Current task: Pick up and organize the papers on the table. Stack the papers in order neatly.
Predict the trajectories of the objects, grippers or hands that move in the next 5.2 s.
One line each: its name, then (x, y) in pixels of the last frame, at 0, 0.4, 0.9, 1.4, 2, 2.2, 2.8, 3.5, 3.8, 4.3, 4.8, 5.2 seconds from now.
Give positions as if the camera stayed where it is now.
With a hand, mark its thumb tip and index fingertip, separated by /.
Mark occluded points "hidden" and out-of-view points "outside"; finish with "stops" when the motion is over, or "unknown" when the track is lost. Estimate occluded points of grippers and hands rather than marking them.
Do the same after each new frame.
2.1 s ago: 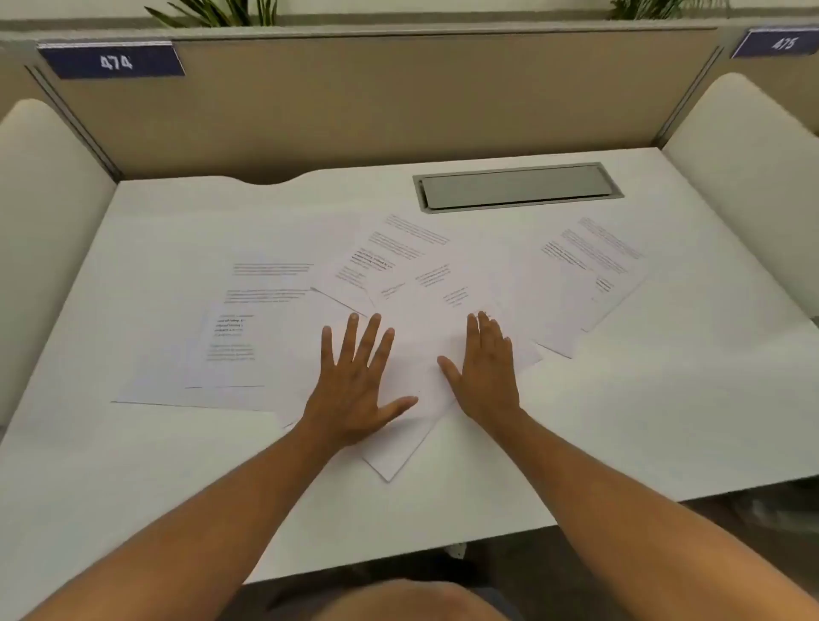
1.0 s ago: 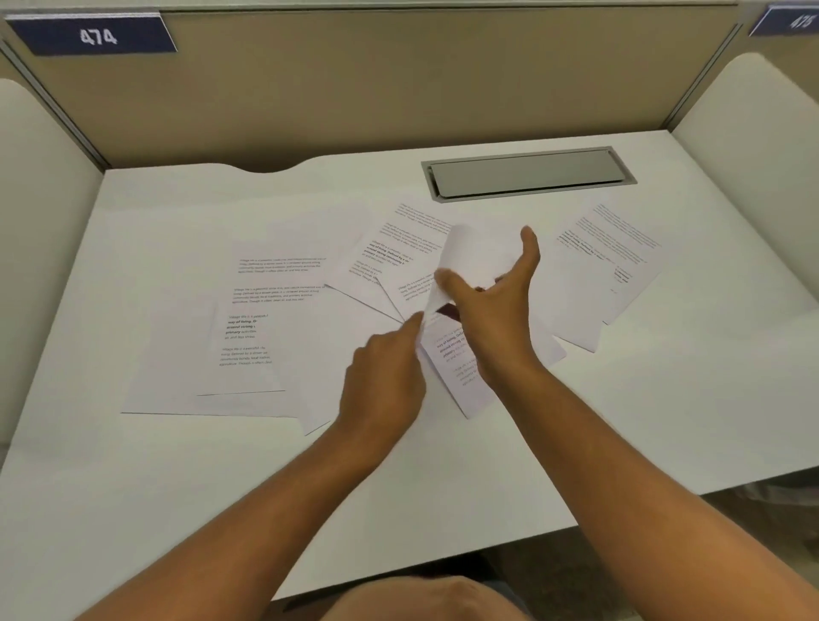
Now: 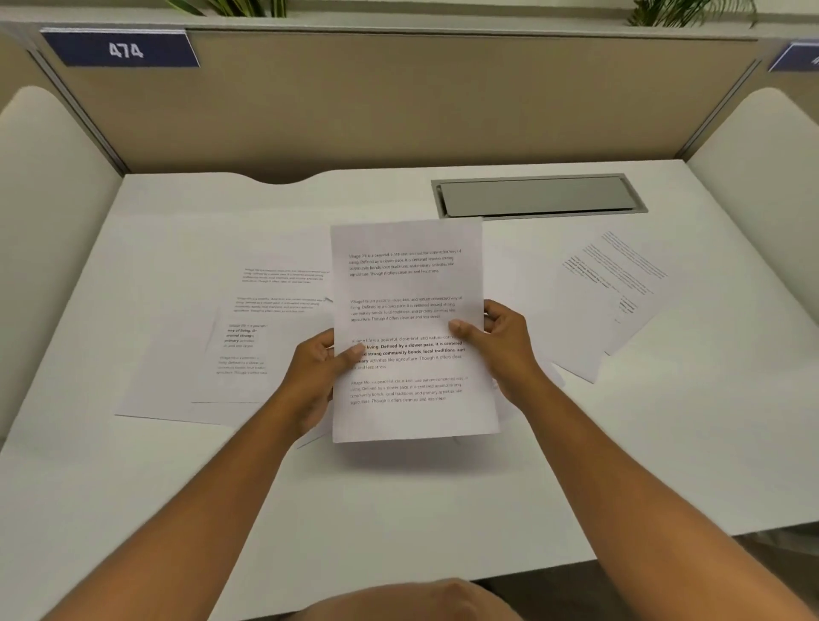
printed paper sheet: (412, 330) (392, 338) (412, 330) (409, 314) hidden hidden hidden hidden hidden hidden hidden hidden
printed paper sheet: (494, 339) (498, 336) (513, 302) (534, 254) (422, 296) (440, 307) (469, 315) (470, 318) (471, 315) (471, 322) (483, 320) (476, 318)
printed paper sheet: (550, 314) (550, 314) (550, 314) (550, 314) (550, 314) (550, 314) (550, 314) (609, 266) (666, 225) (612, 318) (612, 322) (617, 282)
left hand: (363, 348)/(364, 331) (349, 352)/(351, 339) (367, 350)/(371, 335) (373, 333)/(380, 320) (356, 297)/(368, 291) (399, 325)/(396, 301) (431, 332)/(429, 323) (436, 333)/(432, 322) (440, 332)/(436, 321) (439, 337)/(436, 326) (451, 334)/(448, 324) (444, 333)/(440, 322)
right hand: (450, 323)/(456, 310) (500, 374)/(538, 343) (548, 340)/(553, 331) (576, 300)/(589, 293) (482, 348)/(501, 335) (490, 355)/(521, 338) (603, 308)/(627, 294) (674, 259)/(698, 251) (685, 267)/(683, 255) (596, 391)/(594, 371) (635, 342)/(670, 332) (637, 301)/(656, 305)

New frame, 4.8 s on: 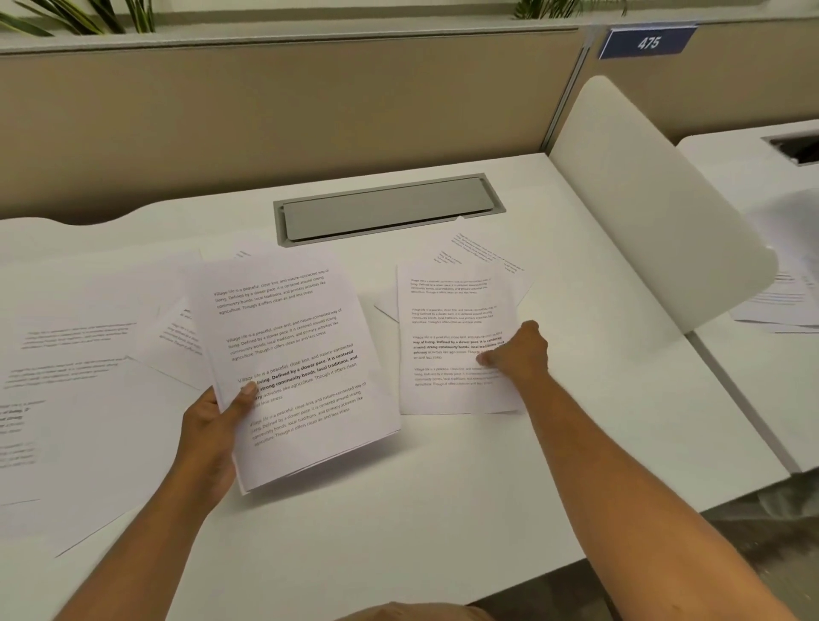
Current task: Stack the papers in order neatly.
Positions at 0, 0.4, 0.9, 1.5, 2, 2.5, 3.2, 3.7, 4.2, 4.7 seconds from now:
printed paper sheet: (289, 362) (284, 361) (289, 352) (294, 343) hidden hidden hidden hidden hidden hidden
printed paper sheet: (458, 337) (461, 293) (459, 286) (403, 275) (332, 331) (229, 362) (99, 382) (79, 386) (81, 386) (84, 379)
printed paper sheet: (476, 256) (476, 256) (419, 263) (199, 242) hidden hidden hidden hidden hidden hidden
printed paper sheet: (177, 339) (177, 339) (177, 339) (177, 339) (177, 339) (203, 331) (239, 320) (235, 329) (264, 352) (272, 294)
left hand: (253, 384)/(255, 371) (246, 383)/(247, 369) (252, 373)/(252, 362) (263, 359)/(262, 342) (265, 352)/(270, 340) (189, 403)/(180, 380) (29, 427)/(40, 397) (5, 422)/(23, 389) (7, 426)/(30, 395) (16, 420)/(27, 390)
right hand: (478, 358)/(516, 340) (479, 312)/(503, 313) (479, 305)/(508, 297) (438, 304)/(440, 283) (366, 341)/(382, 315) (254, 385)/(278, 336) (242, 390)/(253, 386) (206, 397)/(230, 365) (264, 387)/(325, 350) (309, 333)/(307, 319)

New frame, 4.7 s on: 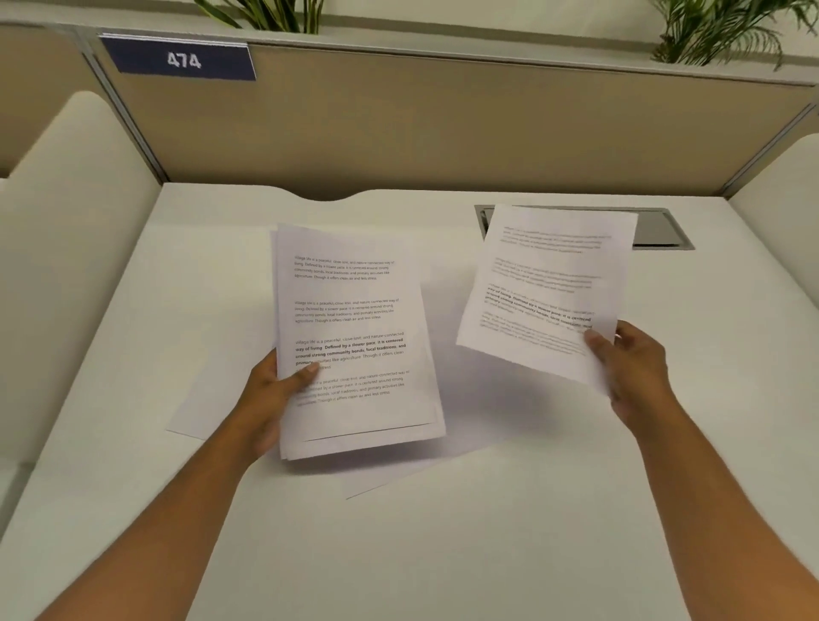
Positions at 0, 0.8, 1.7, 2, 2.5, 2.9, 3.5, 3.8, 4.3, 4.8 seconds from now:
printed paper sheet: (548, 294) (390, 353) (328, 394) (327, 390) (266, 405) (224, 421) (202, 397) (209, 384) (221, 388) (233, 379)
printed paper sheet: (454, 416) hidden (474, 397) (527, 336) (494, 312) (451, 367) (387, 349) (345, 371) (335, 371) (351, 344)
printed paper sheet: (281, 348) (281, 348) (281, 348) (281, 348) (281, 348) (281, 348) (281, 348) (281, 348) (281, 348) (382, 345)
left hand: (320, 364)/(316, 340) (328, 356)/(350, 350) (301, 436)/(284, 408) (301, 437)/(282, 410) (254, 461)/(236, 424) (208, 481)/(194, 441) (165, 448)/(162, 414) (166, 436)/(167, 403) (178, 438)/(182, 406) (192, 423)/(193, 396)
right hand: (584, 336)/(585, 322) (437, 372)/(472, 358) (494, 395)/(514, 386) (558, 307)/(569, 297) (503, 379)/(485, 368) (465, 418)/(465, 413) (433, 363)/(441, 351) (393, 388)/(412, 373) (362, 383)/(415, 355) (404, 363)/(409, 356)

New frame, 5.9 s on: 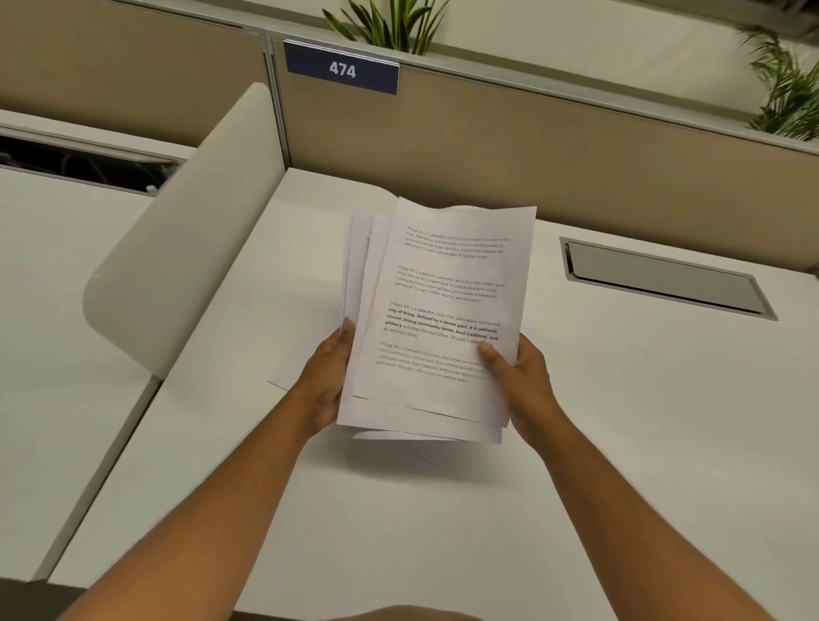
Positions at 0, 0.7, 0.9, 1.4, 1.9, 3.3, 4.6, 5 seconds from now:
printed paper sheet: (438, 314) (404, 336) (370, 348) (340, 380) (341, 381) (356, 397) hidden hidden
printed paper sheet: (508, 314) (508, 314) (508, 314) (519, 327) (529, 357) (462, 336) (349, 406) (323, 404)
printed paper sheet: (294, 365) (294, 365) (294, 365) (294, 365) (294, 365) (294, 365) (423, 353) (470, 262)
left hand: (350, 317)/(379, 326) (370, 360)/(368, 336) (338, 376)/(333, 350) (319, 416)/(310, 387) (322, 423)/(311, 391) (391, 416)/(376, 388) (333, 453)/(321, 433) (314, 452)/(300, 428)
right hand: (482, 345)/(481, 331) (501, 352)/(510, 353) (505, 390)/(551, 380) (563, 349)/(567, 348) (532, 425)/(529, 416) (523, 361)/(523, 352) (461, 368)/(469, 364) (545, 322)/(551, 325)

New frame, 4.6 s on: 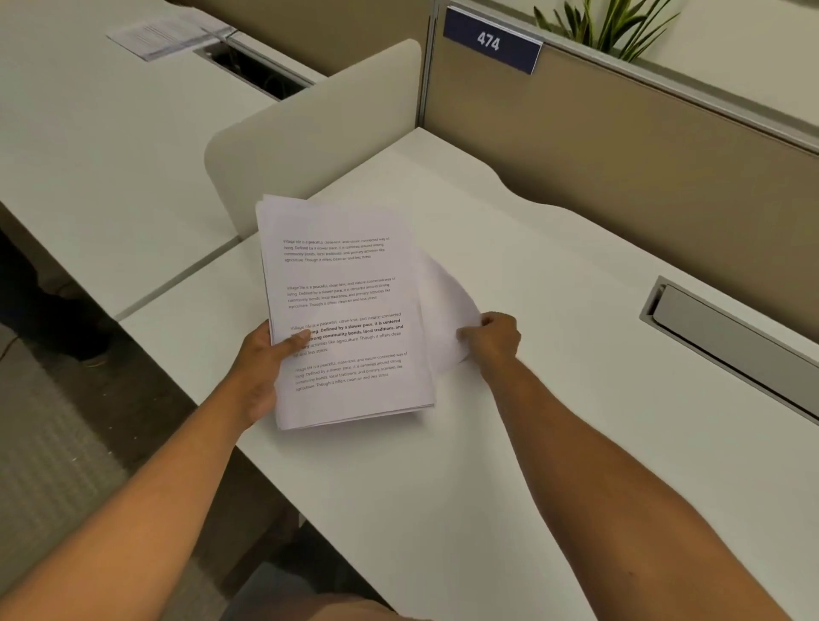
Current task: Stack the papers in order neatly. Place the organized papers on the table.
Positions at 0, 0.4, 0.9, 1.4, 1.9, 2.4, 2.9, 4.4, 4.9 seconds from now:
printed paper sheet: (348, 314) (332, 304) (337, 308) (376, 313) (403, 315) (445, 303) hidden hidden hidden
printed paper sheet: (442, 314) (496, 222) (525, 361) (514, 370) (591, 330) (553, 316) (546, 334) (552, 370) (546, 381)
left hand: (310, 333)/(310, 314) (299, 326)/(300, 305) (308, 327)/(308, 305) (341, 330)/(344, 309) (365, 329)/(370, 309) (447, 318)/(455, 304) (494, 327)/(502, 311) (539, 360)/(531, 327) (526, 367)/(520, 334)
right hand: (464, 337)/(474, 339) (539, 303)/(541, 307) (474, 425)/(487, 394) (535, 415)/(601, 393) (611, 391)/(617, 378) (584, 386)/(593, 368) (578, 396)/(625, 394) (566, 398)/(598, 378) (565, 401)/(595, 383)

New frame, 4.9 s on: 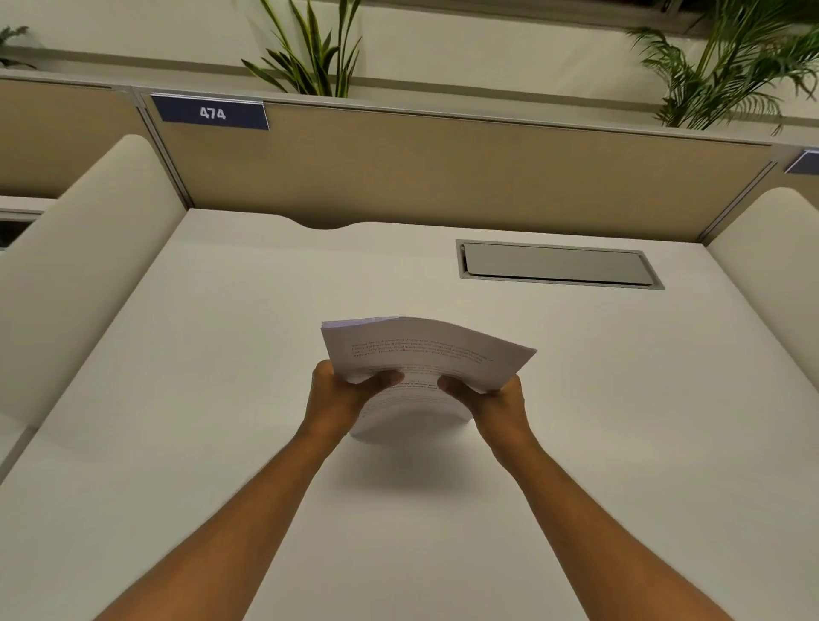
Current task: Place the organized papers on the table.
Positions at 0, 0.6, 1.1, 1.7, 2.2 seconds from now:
printed paper sheet: (420, 374) (413, 343) (400, 295) (396, 285) (397, 286)
left hand: (400, 373)/(382, 349) (346, 337)/(353, 319) (350, 289)/(349, 280) (352, 275)/(346, 268) (351, 273)/(346, 271)
right hand: (440, 379)/(452, 352) (442, 345)/(448, 335) (435, 289)/(444, 286) (429, 277)/(441, 272) (447, 282)/(443, 284)

